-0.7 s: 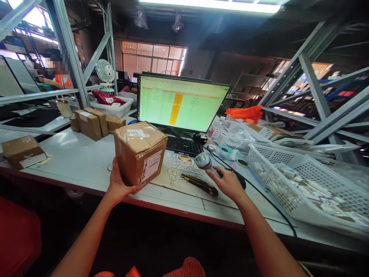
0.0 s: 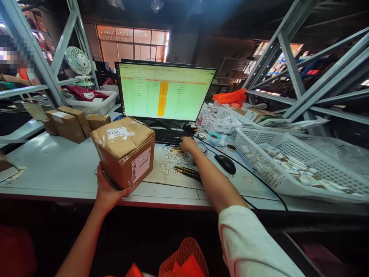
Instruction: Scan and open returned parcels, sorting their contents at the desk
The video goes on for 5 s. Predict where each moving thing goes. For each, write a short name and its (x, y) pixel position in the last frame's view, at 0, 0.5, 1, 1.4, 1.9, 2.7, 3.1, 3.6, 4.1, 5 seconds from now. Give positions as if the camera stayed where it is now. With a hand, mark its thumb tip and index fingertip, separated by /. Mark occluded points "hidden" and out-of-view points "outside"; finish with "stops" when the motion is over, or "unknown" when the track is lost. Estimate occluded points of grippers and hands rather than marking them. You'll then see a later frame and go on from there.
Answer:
brown Sbeauty cardboard carton: (124, 153) (126, 153) (139, 163) (137, 162) (136, 158) (139, 156) (121, 165) (128, 169) (127, 170) (118, 175)
yellow and black utility knife: (188, 172) (188, 172) (192, 169) (188, 156) (178, 149) (183, 163) (187, 159) (167, 152) (180, 174) (129, 135)
left hand: (131, 187)/(99, 162) (129, 186)/(97, 160) (124, 171)/(136, 136) (117, 141)/(114, 132) (117, 139)/(117, 132) (113, 142)/(112, 135) (159, 216)/(157, 195) (144, 176)/(141, 165) (144, 173)/(140, 164) (136, 176)/(137, 174)
right hand: (181, 144)/(180, 140) (175, 145)/(174, 140) (182, 161)/(177, 161) (169, 143)/(164, 143) (171, 149)/(165, 137) (179, 164)/(175, 150) (184, 159)/(180, 149) (163, 152)/(158, 142) (177, 170)/(171, 154) (108, 156)/(108, 154)

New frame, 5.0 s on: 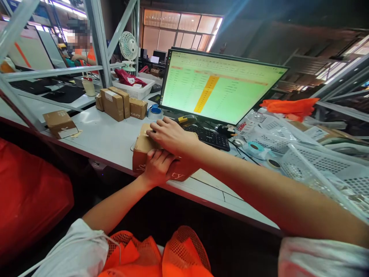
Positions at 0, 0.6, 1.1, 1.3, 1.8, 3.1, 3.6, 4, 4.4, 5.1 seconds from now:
brown Sbeauty cardboard carton: (161, 154) (167, 151) (166, 150) (165, 151) (166, 148) (165, 148) (163, 146) (170, 145) stops
yellow and black utility knife: (181, 121) (215, 167) (221, 177) stops
left hand: (177, 159)/(176, 158) (181, 160)/(177, 148) (181, 157)/(172, 148) (181, 157)/(173, 148) (178, 152)/(170, 144) (159, 127)/(167, 133) (145, 106)/(142, 110) unknown
right hand: (154, 136)/(152, 135) (219, 169)/(208, 160) (181, 139)/(180, 126) (170, 135)/(169, 130) (177, 120)/(179, 128) (178, 134)/(177, 141) (258, 142)/(247, 138) (287, 201)/(302, 194) (258, 235)/(276, 236) (243, 250)/(244, 252)

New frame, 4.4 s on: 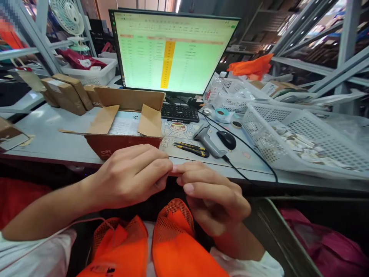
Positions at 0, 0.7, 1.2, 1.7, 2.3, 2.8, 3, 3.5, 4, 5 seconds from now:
left hand: (167, 170)/(170, 173) (152, 179)/(153, 182) (133, 175)/(134, 176) (113, 168)/(114, 171) (100, 172)/(92, 173) (111, 170)/(103, 168) (113, 161)/(115, 164) (107, 185)/(105, 188) (117, 196)/(120, 191) (108, 116)/(120, 124)
right hand: (187, 195)/(183, 194) (173, 212)/(154, 218) (151, 224)/(119, 232) (131, 229)/(94, 229) (108, 265)/(88, 243) (122, 249)/(103, 232) (125, 227)/(100, 216) (119, 251)/(98, 230) (127, 239)/(115, 223) (151, 116)/(137, 120)

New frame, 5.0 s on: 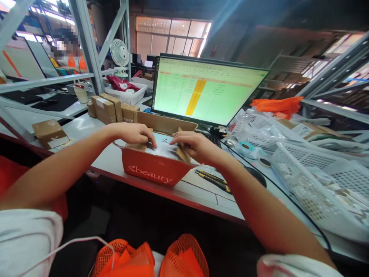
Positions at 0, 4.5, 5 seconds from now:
left hand: (146, 136)/(153, 144) (243, 254)/(240, 245) (224, 251)/(222, 245)

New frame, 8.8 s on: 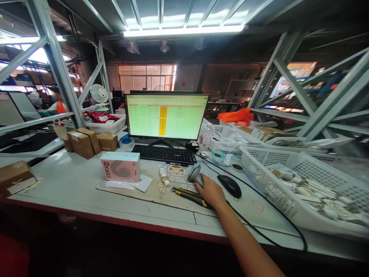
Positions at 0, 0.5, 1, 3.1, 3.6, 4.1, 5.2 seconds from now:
pink and light blue product box: (121, 167) (125, 165) hidden (98, 173) (98, 174) (98, 174) (95, 179)
right hand: (198, 182)/(201, 175) (198, 182)/(201, 175) (195, 183)/(201, 175) (225, 182)/(225, 175) (225, 182)/(225, 176) (225, 182)/(225, 176) (216, 176)/(221, 166)

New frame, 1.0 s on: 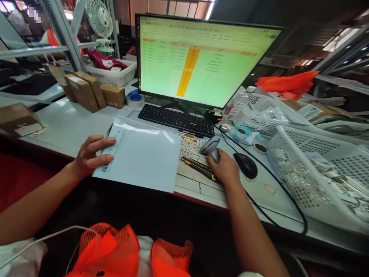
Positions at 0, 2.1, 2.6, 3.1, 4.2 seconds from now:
grey barcode scanner: (212, 149) (220, 157) stops
right hand: (210, 156)/(218, 149) (244, 160)/(247, 154) (245, 160)/(246, 154) (245, 161)/(246, 154) (247, 157)/(256, 145)

